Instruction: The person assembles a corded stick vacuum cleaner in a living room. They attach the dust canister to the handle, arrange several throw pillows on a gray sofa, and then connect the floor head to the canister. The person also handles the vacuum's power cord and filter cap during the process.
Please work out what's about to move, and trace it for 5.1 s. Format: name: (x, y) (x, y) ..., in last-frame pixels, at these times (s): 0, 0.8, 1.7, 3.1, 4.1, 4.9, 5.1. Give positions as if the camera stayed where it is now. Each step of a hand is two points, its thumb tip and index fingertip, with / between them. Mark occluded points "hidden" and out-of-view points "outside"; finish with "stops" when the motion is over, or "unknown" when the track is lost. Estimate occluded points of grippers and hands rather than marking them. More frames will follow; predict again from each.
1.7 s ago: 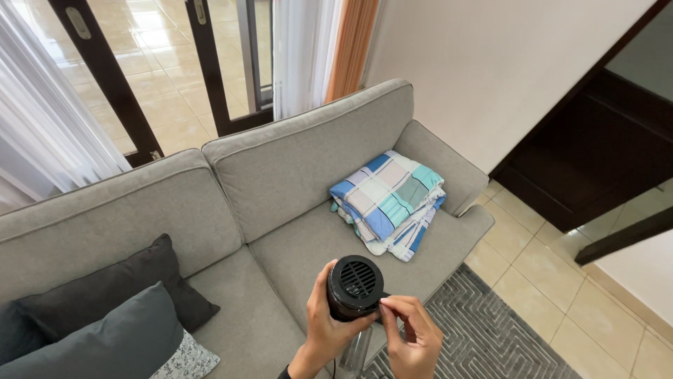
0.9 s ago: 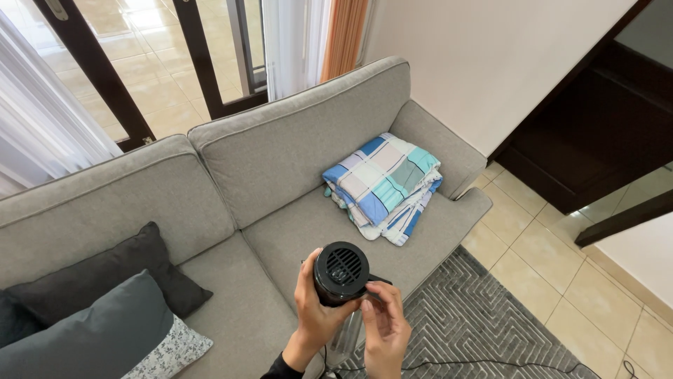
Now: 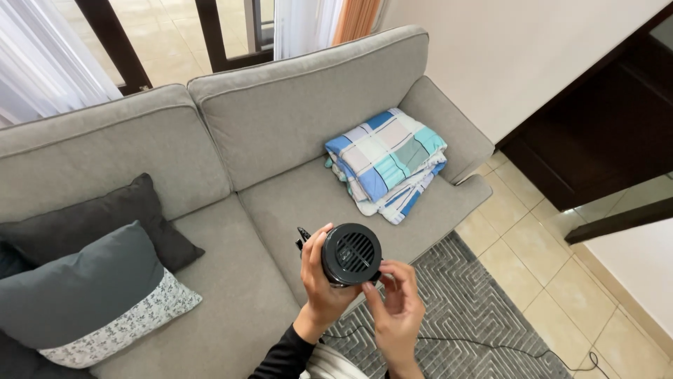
black vacuum motor body with handle: (348, 257) (350, 246) (264, 303) (204, 314) outside outside outside
clear dust canister with black floor head: hidden hidden (351, 284) (365, 243) outside outside outside
left hand: (375, 272)/(322, 233) (377, 261)/(327, 226) (267, 293)/(238, 288) (213, 301)/(196, 274) outside outside outside
right hand: (368, 282)/(380, 264) (373, 270)/(380, 255) (339, 287)/(360, 293) (408, 248)/(366, 226) outside outside outside

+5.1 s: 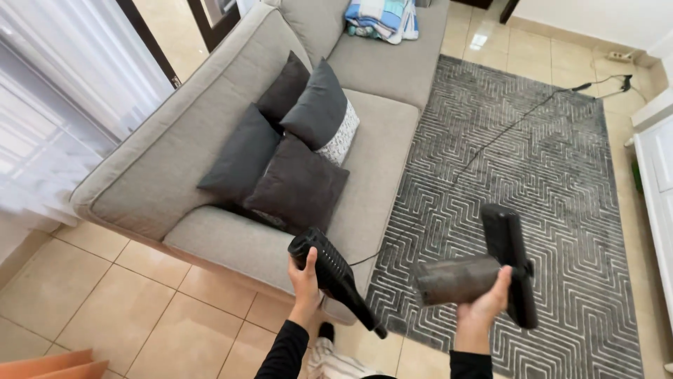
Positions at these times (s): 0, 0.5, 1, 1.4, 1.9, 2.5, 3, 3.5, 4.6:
black vacuum motor body with handle: (330, 274) (278, 256) (273, 258) (280, 237) (276, 237) (276, 235) (264, 227) (272, 243) (272, 243)
clear dust canister with black floor head: (482, 276) (422, 248) (358, 255) (342, 265) (333, 263) (338, 278) (311, 225) (201, 167) (119, 135)
left hand: (313, 250)/(307, 241) (246, 235)/(247, 242) (239, 236)/(250, 256) (254, 217)/(256, 247) (253, 216)/(253, 243) (254, 215)/(248, 237) (255, 217)/(245, 219) (131, 161)/(151, 142) (87, 177)/(122, 140)
right hand: (509, 271)/(490, 261) (445, 244)/(433, 239) (377, 244)/(376, 245) (361, 257)/(357, 259) (349, 251)/(352, 252) (355, 265)/(355, 267) (322, 210)/(329, 213) (205, 150)/(219, 153) (107, 129)/(132, 125)

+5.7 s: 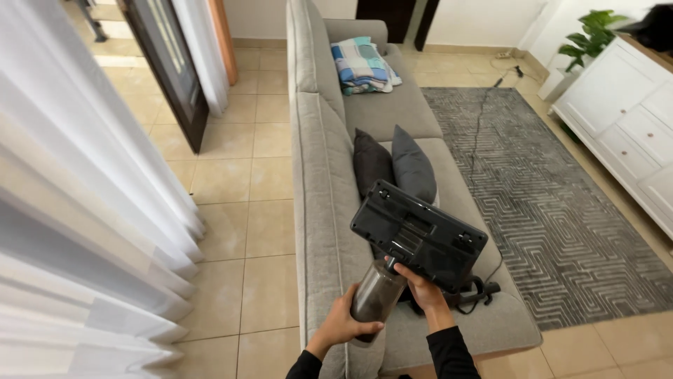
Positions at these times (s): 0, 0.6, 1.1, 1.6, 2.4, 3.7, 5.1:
black vacuum motor body with handle: (459, 298) (459, 298) (459, 298) (459, 298) (459, 298) (427, 285) (545, 238)
clear dust canister with black floor head: (393, 265) (462, 270) (546, 253) (570, 266) (569, 267) (586, 214) (618, 167)
left hand: (380, 327)/(360, 282) (456, 323)/(437, 291) (560, 299)/(519, 271) (589, 312)/(545, 288) (481, 282)/(477, 292) (422, 279)/(433, 274) (552, 257)/(543, 271)
right hand: (397, 265)/(397, 246) (467, 267)/(461, 252) (550, 253)/(538, 240) (576, 262)/(563, 249) (570, 263)/(564, 259) (584, 209)/(578, 205) (643, 149)/(612, 149)

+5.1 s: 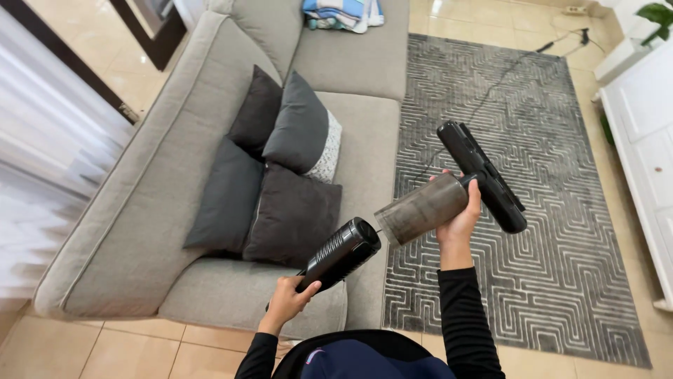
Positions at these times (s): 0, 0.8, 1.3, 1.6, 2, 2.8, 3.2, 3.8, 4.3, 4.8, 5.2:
black vacuum motor body with handle: (336, 258) (335, 261) (336, 259) (335, 261) (334, 256) (328, 258) (327, 258) (318, 271) (304, 280) (304, 282) (304, 289)
clear dust canister with black floor head: (444, 198) (426, 195) (424, 194) (421, 194) (421, 189) (406, 186) (402, 185) (376, 201) (354, 217) (348, 212) (358, 221)
left hand: (319, 282)/(309, 293) (319, 283)/(309, 294) (321, 283)/(309, 294) (321, 283)/(310, 297) (320, 281)/(307, 293) (315, 282)/(305, 296) (314, 283)/(306, 298) (307, 290)/(295, 302) (296, 299)/(288, 308) (301, 299)/(289, 307) (300, 311)/(287, 318)
right hand: (477, 182)/(452, 171) (452, 181)/(430, 165) (445, 181)/(426, 165) (442, 180)/(429, 163) (442, 174)/(421, 159) (425, 169)/(412, 153) (420, 170)/(404, 156) (389, 188)/(381, 176) (362, 203)/(360, 193) (353, 202)/(354, 190) (365, 208)/(367, 196)

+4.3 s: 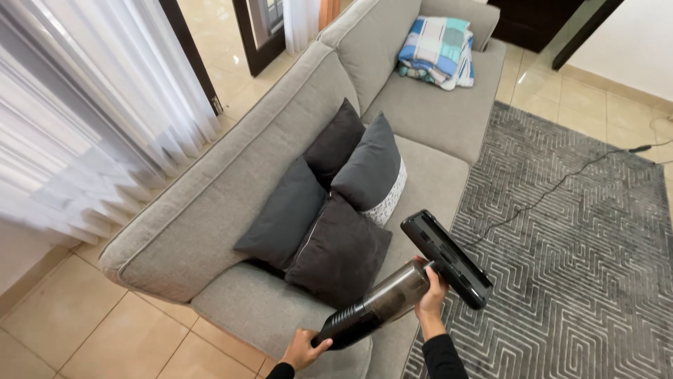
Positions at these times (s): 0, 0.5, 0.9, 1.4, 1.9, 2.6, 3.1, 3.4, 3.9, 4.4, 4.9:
black vacuum motor body with handle: (348, 326) (348, 331) (344, 339) (337, 339) (304, 370) (313, 350) (339, 327) (365, 317) (429, 280) (476, 228) (479, 172)
clear dust canister with black floor head: (416, 278) (412, 272) (420, 285) (434, 306) (416, 313) (397, 306) (400, 306) (425, 300) (517, 302) (575, 244) (543, 166)
left hand: (332, 341)/(319, 346) (337, 343)/(321, 346) (331, 355)/(316, 356) (323, 358)/(307, 359) outside (298, 371)/(280, 372) (325, 345)/(306, 348) (353, 335)/(337, 340) (427, 297)/(412, 307) (474, 242)/(455, 249) (481, 179)/(468, 192)
right hand: (429, 268)/(428, 255) (420, 263)/(423, 251) (431, 274)/(435, 261) (445, 293)/(445, 283) (424, 296)/(429, 298) (406, 297)/(408, 299) (385, 301)/(411, 302) (410, 305)/(439, 302) (507, 314)/(532, 300) (568, 250)/(592, 241) (539, 173)/(556, 158)

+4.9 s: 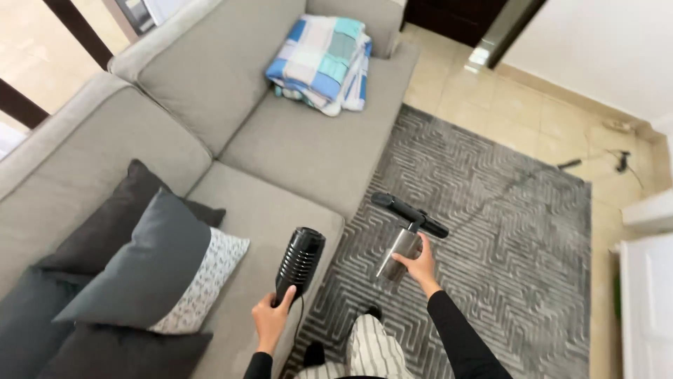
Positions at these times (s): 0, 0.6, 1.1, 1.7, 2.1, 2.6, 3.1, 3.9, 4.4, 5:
black vacuum motor body with handle: (298, 267) (325, 185) (326, 149) (337, 127) (347, 113) (354, 117) (353, 112) (315, 101) (314, 100) (317, 116)
clear dust canister with black floor head: (406, 239) (355, 132) (346, 137) (354, 99) stops
left hand: (292, 285)/(280, 298) (327, 198)/(320, 211) (330, 161)/(324, 175) (337, 151)/(332, 167) (338, 123)/(316, 125) (356, 119)/(336, 122) (363, 112)/(347, 94) (366, 110)/(353, 61) (361, 109)/(355, 59) (348, 118)/(320, 83)
right hand: (393, 256)/(419, 231) (346, 145)/(362, 128) (339, 149)/(351, 133) (353, 106)/(339, 92) (351, 111)/(356, 81) (358, 118)/(362, 81) (363, 121)/(358, 79) (380, 78)/(356, 71) (377, 82)/(357, 73) (349, 141)/(362, 163)

